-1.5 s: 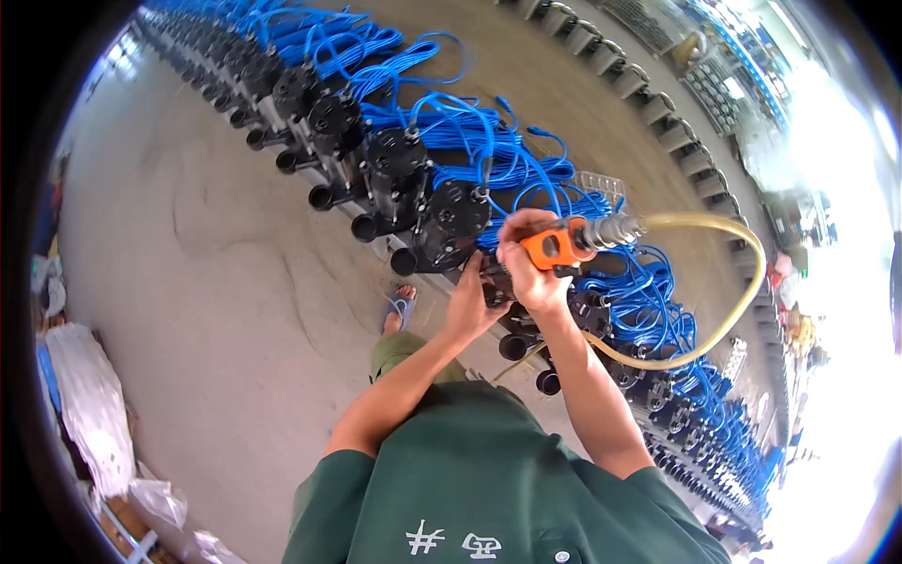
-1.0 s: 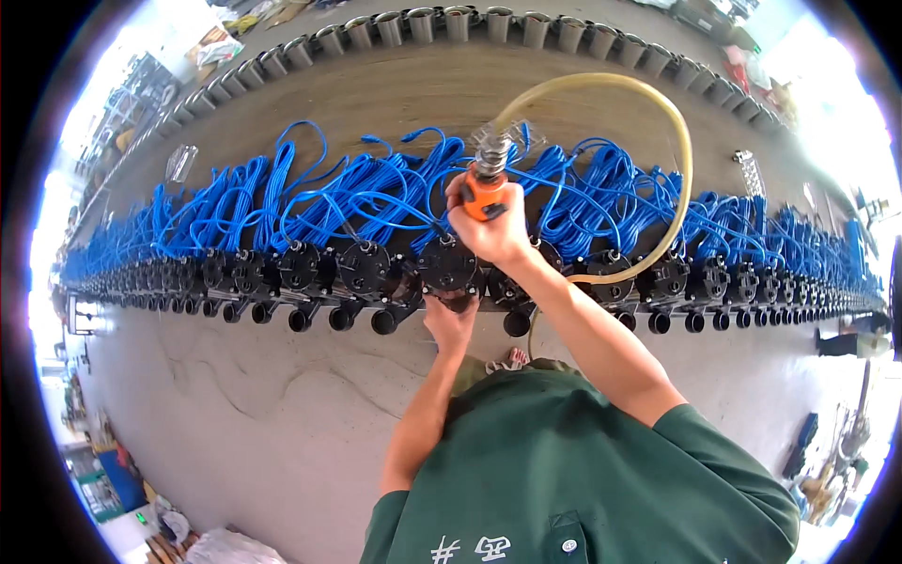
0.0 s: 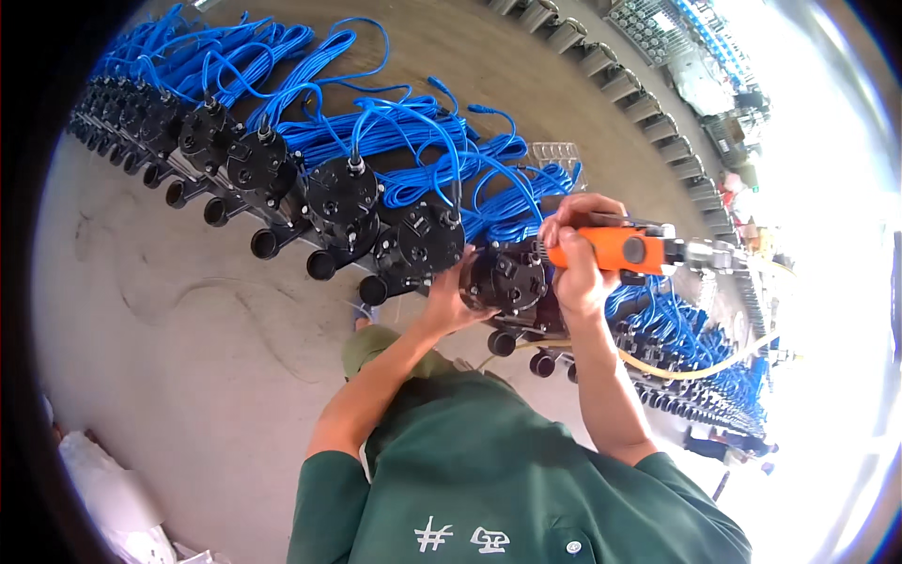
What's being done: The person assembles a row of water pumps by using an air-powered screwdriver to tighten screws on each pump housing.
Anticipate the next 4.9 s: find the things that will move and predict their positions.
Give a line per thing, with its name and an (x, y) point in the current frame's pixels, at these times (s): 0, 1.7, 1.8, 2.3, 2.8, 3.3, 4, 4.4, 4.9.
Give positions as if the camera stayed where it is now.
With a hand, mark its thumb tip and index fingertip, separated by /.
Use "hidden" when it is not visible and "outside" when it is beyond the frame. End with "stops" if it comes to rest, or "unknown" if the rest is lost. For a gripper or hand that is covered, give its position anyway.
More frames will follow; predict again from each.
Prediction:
orange air screwdriver: (613, 250) (668, 349) (632, 328) (652, 333) (667, 364) (736, 372) (669, 330) (662, 332) (698, 321)
black water pump with blue cable: hidden (541, 301) (531, 307) (544, 332) (576, 308) (530, 326) (538, 336) stops
left hand: (494, 308)/(467, 247) (487, 315)/(486, 312) (488, 314)/(489, 310) (498, 324)/(499, 318) (536, 267)/(530, 265) (523, 295)/(526, 306) (534, 306)/(534, 307) (508, 288)/(515, 290) (502, 296)/(501, 291)
right hand: (560, 231)/(574, 207) (639, 345)/(647, 330) (594, 327)/(602, 312) (613, 330)/(624, 308) (634, 335)/(651, 324) (711, 358)/(722, 362) (633, 300)/(645, 296) (627, 305)/(644, 295) (652, 303)/(672, 287)

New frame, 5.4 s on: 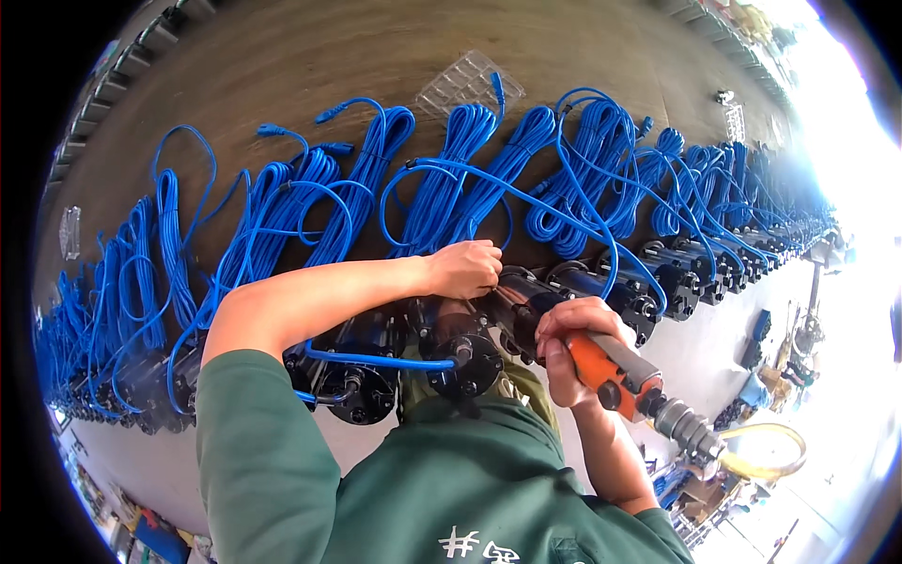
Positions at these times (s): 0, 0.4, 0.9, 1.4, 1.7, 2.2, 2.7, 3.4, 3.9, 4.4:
orange air screwdriver: (613, 374) (597, 345) (735, 465) (695, 409) (653, 377) (651, 367) (619, 386) (668, 289) (653, 321) (661, 377)
black water pump with blue cable: (524, 310) (466, 369) (522, 277) (533, 261) (531, 262) (537, 286) (522, 291) (497, 279) (501, 285) (523, 301)
left hand: (488, 290)/(481, 287) (462, 227)/(447, 213) (531, 321)/(544, 317) (533, 296)/(540, 290) (530, 297)/(537, 290) (543, 320)/(491, 324) (535, 303)/(475, 297) (517, 298)/(474, 298) (518, 300)/(480, 303) (532, 306)/(473, 293)
right hand: (549, 336)/(559, 320) (536, 324)/(544, 311) (699, 448)/(729, 420) (649, 395)/(663, 371) (610, 371)/(621, 356) (604, 366)/(613, 348) (555, 387)/(554, 374) (622, 303)/(627, 293) (608, 339)/(616, 327) (601, 384)/(605, 362)

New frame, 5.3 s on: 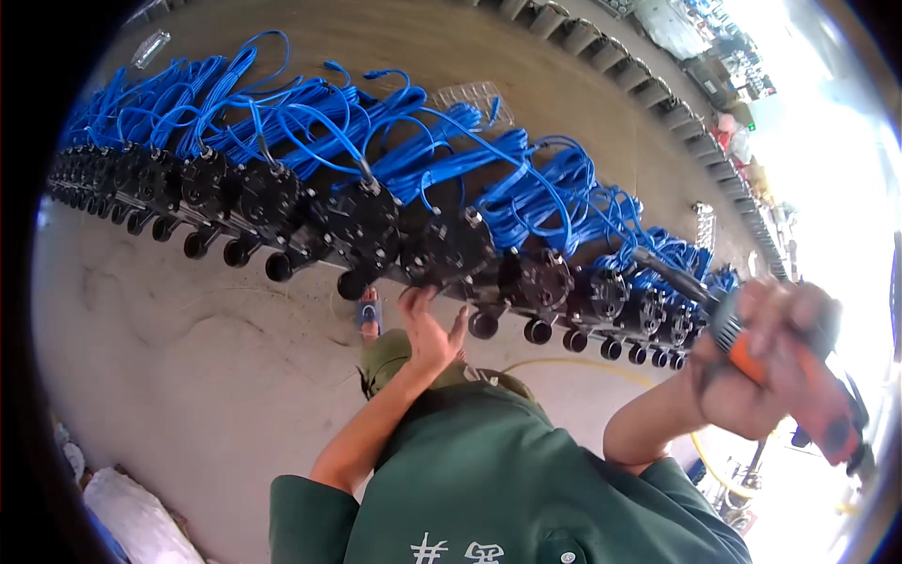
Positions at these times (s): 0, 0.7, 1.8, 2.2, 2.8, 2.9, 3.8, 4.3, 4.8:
orange air screwdriver: (789, 381) (580, 295) (699, 357) (684, 317) (642, 280) (657, 272) (587, 266) (779, 320) (685, 342)
black water pump with blue cable: (537, 282) (493, 286) (521, 286) (502, 292) (512, 299) (510, 302) (503, 290) (580, 256) (518, 270)
left hand: (463, 307)/(442, 281) (464, 295)/(464, 286) (508, 261)/(511, 267) (500, 265)/(503, 271) (493, 259)/(496, 256) (469, 266)/(473, 260) (481, 266)/(479, 259) (607, 186)/(608, 178) (517, 299)/(525, 296)
right hand: (774, 342)/(793, 292) (534, 300)/(539, 276) (659, 329)/(678, 320) (641, 286)/(661, 274) (599, 251)/(614, 242) (615, 248)/(631, 239) (539, 244)/(548, 220) (731, 315)/(766, 264) (644, 330)/(658, 302)

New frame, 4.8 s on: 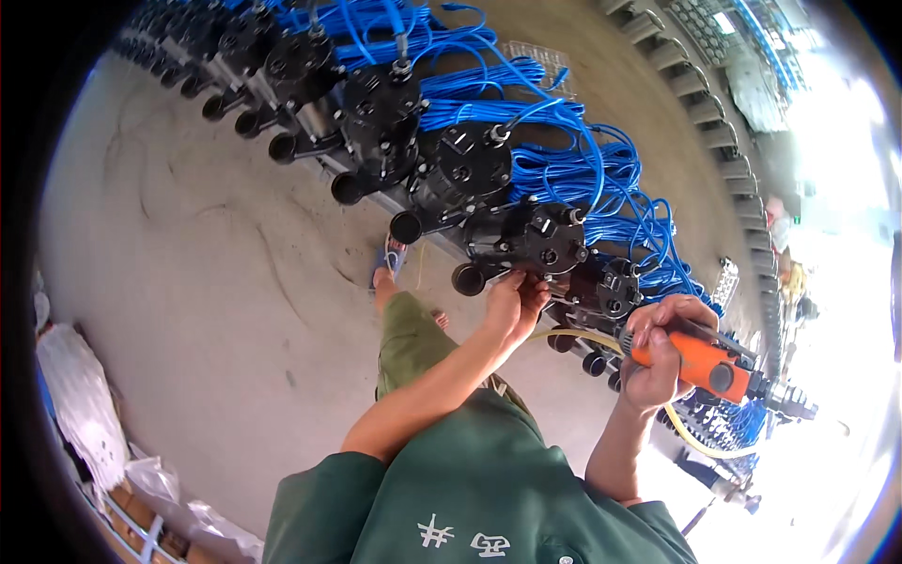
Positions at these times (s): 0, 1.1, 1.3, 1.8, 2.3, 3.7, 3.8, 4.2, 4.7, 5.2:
orange air screwdriver: (700, 364) (642, 304) (652, 298) (664, 311) (660, 311) (580, 219) (610, 226) (552, 223) (695, 235) (665, 224)
black water pump with blue cable: (530, 240) (530, 239) (532, 239) (541, 240) (541, 240) (494, 237) (494, 237) (490, 224) (486, 210) (507, 229)
left hand: (519, 269)/(528, 269) (505, 271)/(514, 277) (502, 269)/(488, 260) (517, 269)/(528, 267) (513, 270)/(525, 266) (520, 262)/(489, 206) (519, 264)/(485, 208) (496, 261)/(489, 236) (497, 256)/(471, 235) (511, 272)/(494, 200)
right hand: (658, 332)/(683, 305) (596, 281)/(613, 257) (601, 276)/(619, 244) (620, 290)/(639, 258) (613, 288)/(634, 258) (532, 214)/(539, 184) (552, 217)/(556, 185) (520, 230)/(522, 213) (663, 215)/(675, 199) (632, 204)/(644, 190)

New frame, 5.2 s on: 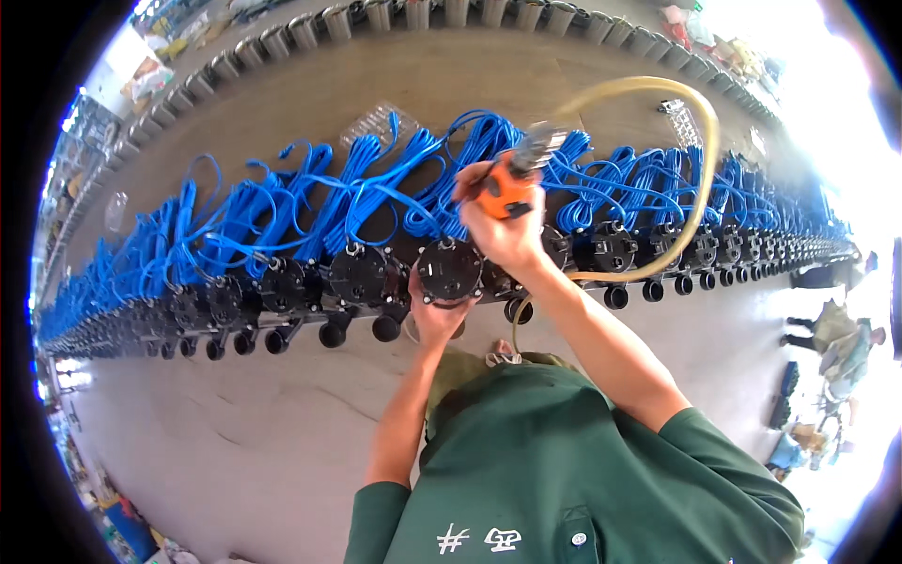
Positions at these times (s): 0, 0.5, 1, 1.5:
orange air screwdriver: (507, 188) (452, 204) (426, 204) (633, 279)
black water pump with blue cable: (450, 271) (477, 272) (457, 278) (474, 269)
right hand: (468, 203)/(465, 186) (413, 220)/(409, 193) (388, 226)/(388, 220) (475, 262)/(489, 218)

